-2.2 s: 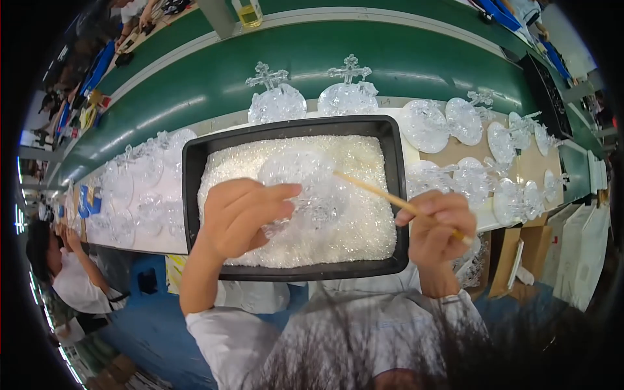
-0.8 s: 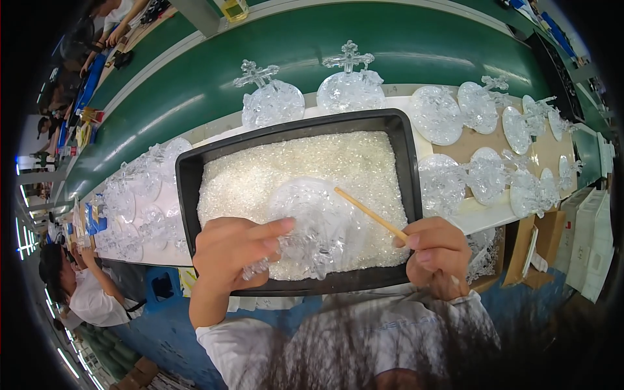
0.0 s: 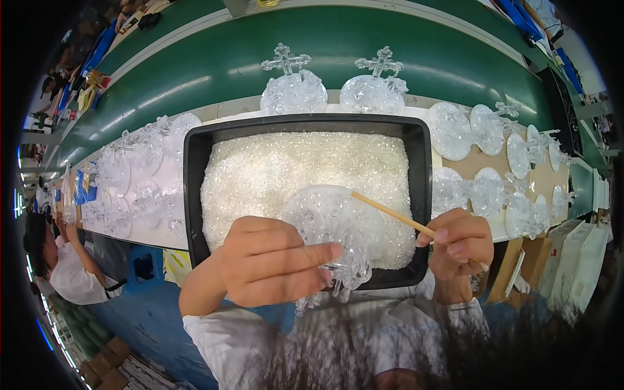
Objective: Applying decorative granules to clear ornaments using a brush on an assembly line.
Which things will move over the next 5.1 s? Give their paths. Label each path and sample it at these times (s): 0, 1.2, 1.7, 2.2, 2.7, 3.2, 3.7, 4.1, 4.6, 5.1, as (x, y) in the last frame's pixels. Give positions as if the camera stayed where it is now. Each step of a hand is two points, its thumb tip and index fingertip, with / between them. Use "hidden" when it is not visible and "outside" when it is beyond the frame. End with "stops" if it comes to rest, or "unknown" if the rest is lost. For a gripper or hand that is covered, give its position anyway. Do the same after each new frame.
wooden-handled paintbrush: (419, 227) (383, 225) (379, 221) (358, 221) (347, 221) (367, 222) (421, 179) (381, 194) (378, 156) (377, 171)
clear cross ornament with round base: (327, 236) (338, 240) (342, 239) (340, 240) (339, 238) (338, 234) (325, 237) (300, 205) (308, 135) (290, 149)
left hand: (309, 281)/(324, 274) (332, 297)/(336, 297) (328, 302)/(347, 294) (328, 301)/(349, 292) (338, 297)/(351, 279) (333, 295)/(350, 282) (314, 286)/(324, 284) (269, 257)/(263, 243) (276, 183)/(263, 144) (277, 214)/(290, 194)
right hand: (448, 258)/(447, 248) (417, 238)/(411, 237) (392, 224)/(388, 227) (365, 221)/(356, 226) (355, 224)/(346, 225) (386, 213)/(379, 224) (455, 171)/(442, 163) (338, 161)/(353, 188) (352, 138)/(348, 172) (345, 145)/(331, 147)

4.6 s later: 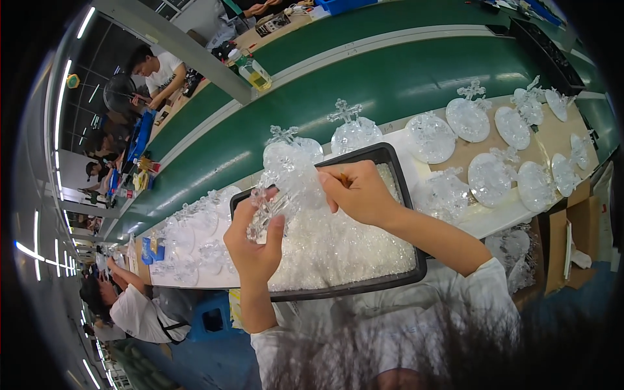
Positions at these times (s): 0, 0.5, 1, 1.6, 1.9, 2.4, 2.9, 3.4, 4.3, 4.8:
wooden-handled paintbrush: (345, 182) (354, 194) (358, 200) (360, 198) (360, 196) (361, 191) (361, 191) (359, 192) (349, 191) (390, 167)
clear cross ornament with round base: (291, 183) (284, 194) (287, 203) (287, 197) (289, 196) (294, 197) (293, 195) (292, 198) (280, 189) (281, 189)
left hand: (278, 216)/(264, 195) (284, 236)/(283, 220) (287, 244)/(286, 224) (292, 245)/(293, 227) (290, 244)/(293, 228) (301, 247)/(304, 232) (303, 245)/(306, 233) (299, 244)/(302, 232) (275, 231)/(275, 214) (282, 233)/(284, 216)
right hand: (320, 176)/(328, 200) (322, 183)/(319, 187) (330, 199)/(324, 197) (331, 195)/(326, 194) (331, 186)/(326, 187) (335, 182)/(326, 179) (336, 184)/(328, 181) (328, 188)/(321, 179) (338, 180)/(323, 154) (360, 158)/(339, 168)

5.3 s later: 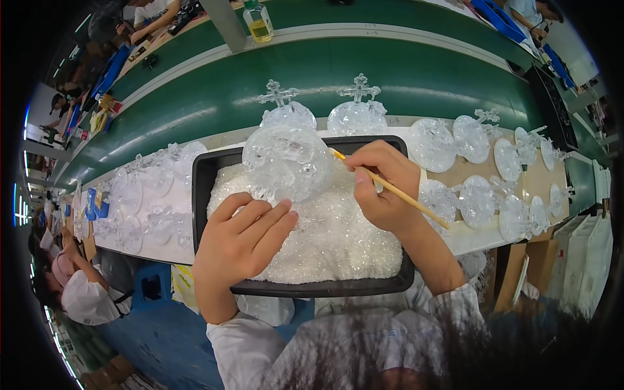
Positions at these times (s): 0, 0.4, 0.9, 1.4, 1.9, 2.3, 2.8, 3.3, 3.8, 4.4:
wooden-handled paintbrush: (388, 186) (398, 190) (385, 188) (397, 194) (398, 196) (392, 195) (387, 204) (376, 220) (380, 213) (398, 190)
clear cross ornament with round base: (286, 166) (286, 165) (292, 171) (293, 172) (291, 173) (290, 169) (285, 171) (283, 168) (279, 170) (307, 182)
left hand: (274, 229)/(288, 214) (277, 230)/(286, 214) (280, 234)/(293, 220) (281, 236)/(294, 222) (281, 235)/(292, 221) (281, 233)/(291, 217) (272, 227)/(284, 211) (269, 218)/(279, 198) (266, 210)/(266, 194) (288, 252)/(302, 242)
right hand: (362, 172)/(353, 164) (361, 172)/(354, 170) (360, 168)/(353, 164) (365, 175)/(359, 172) (363, 176)/(359, 172) (365, 180)/(360, 179) (358, 192)/(351, 191) (347, 203)/(341, 202) (346, 204)/(338, 203) (378, 175)/(371, 164)

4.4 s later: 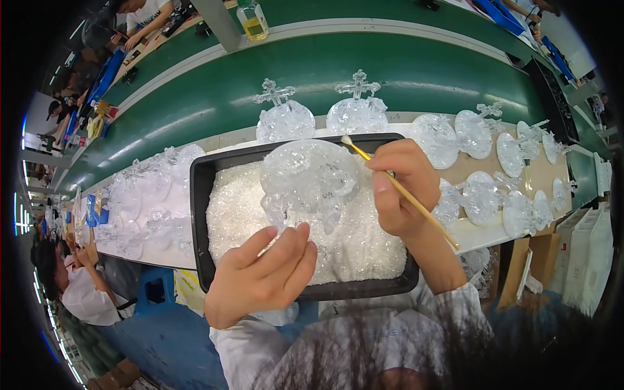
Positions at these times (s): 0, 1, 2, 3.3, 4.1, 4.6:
wooden-handled paintbrush: (402, 190) (410, 203) (399, 151) (399, 178) (378, 186) (381, 185)
clear cross ornament with round base: (307, 183) (310, 185) (319, 182) (262, 181) (268, 186) (269, 185)
left hand: (289, 256)/(303, 245) (296, 257)/(302, 248) (275, 236)/(281, 231) (232, 187)/(233, 166) (240, 192)/(241, 173) (242, 194)/(244, 175)
right hand: (381, 175)/(373, 164) (380, 181)/(377, 176) (357, 145)/(340, 146) (363, 168)/(353, 164) (346, 179)/(338, 178) (344, 178)/(339, 176)

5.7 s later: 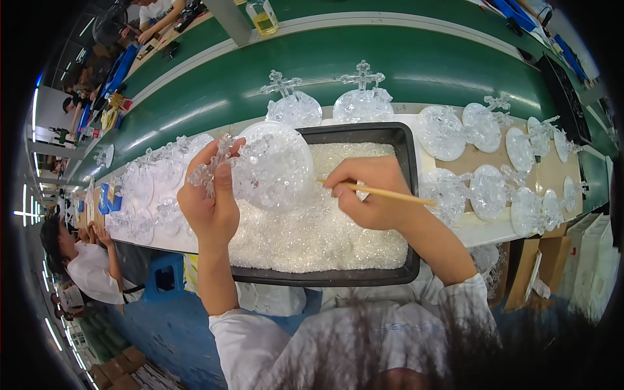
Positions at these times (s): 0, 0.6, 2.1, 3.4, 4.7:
wooden-handled paintbrush: (376, 191) (381, 189) (361, 208) (473, 335) (533, 287)
clear cross ornament with round base: (265, 166) (263, 166) (264, 166) (476, 285) hidden
left hand: (222, 161)/(220, 142) (221, 159)/(217, 140) (221, 152)/(221, 133) (464, 287)/(471, 291) (547, 270)/(553, 267)
right hand: (340, 192)/(332, 190) (343, 181)/(336, 179) (329, 212)/(318, 209) (479, 328)/(481, 324) (532, 265)/(538, 257)

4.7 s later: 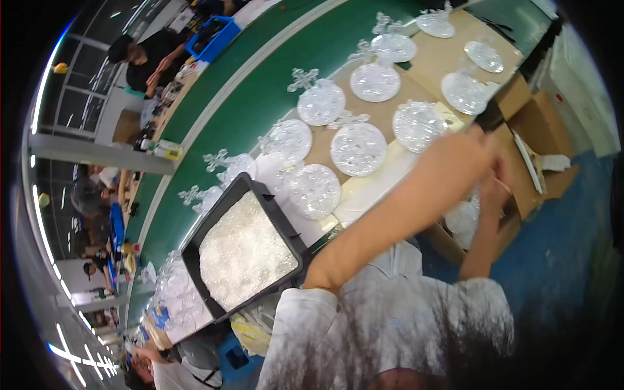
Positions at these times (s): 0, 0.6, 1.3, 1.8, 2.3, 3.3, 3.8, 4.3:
wooden-handled paintbrush: (497, 179) (435, 139) (519, 253) (514, 228) (505, 209) (513, 199) (468, 205) (330, 219)
clear cross ornament with round base: (421, 125) (419, 137) (505, 239) (501, 215) (495, 202) (497, 199) hidden hidden
left hand: (464, 160)/(471, 150) (431, 120)/(428, 114) (482, 219)/(495, 204) (475, 229)/(480, 219) (474, 232)/(484, 219) (486, 68)/(479, 65) (347, 1)/outside (137, 251)/(134, 250)
right hand: (475, 161)/(475, 147) (424, 139)/(433, 136) (510, 240)/(509, 242) (506, 217)/(505, 218) (500, 200)/(503, 203) (510, 202)/(511, 202) (461, 185)/(447, 175) (318, 230)/(324, 215)

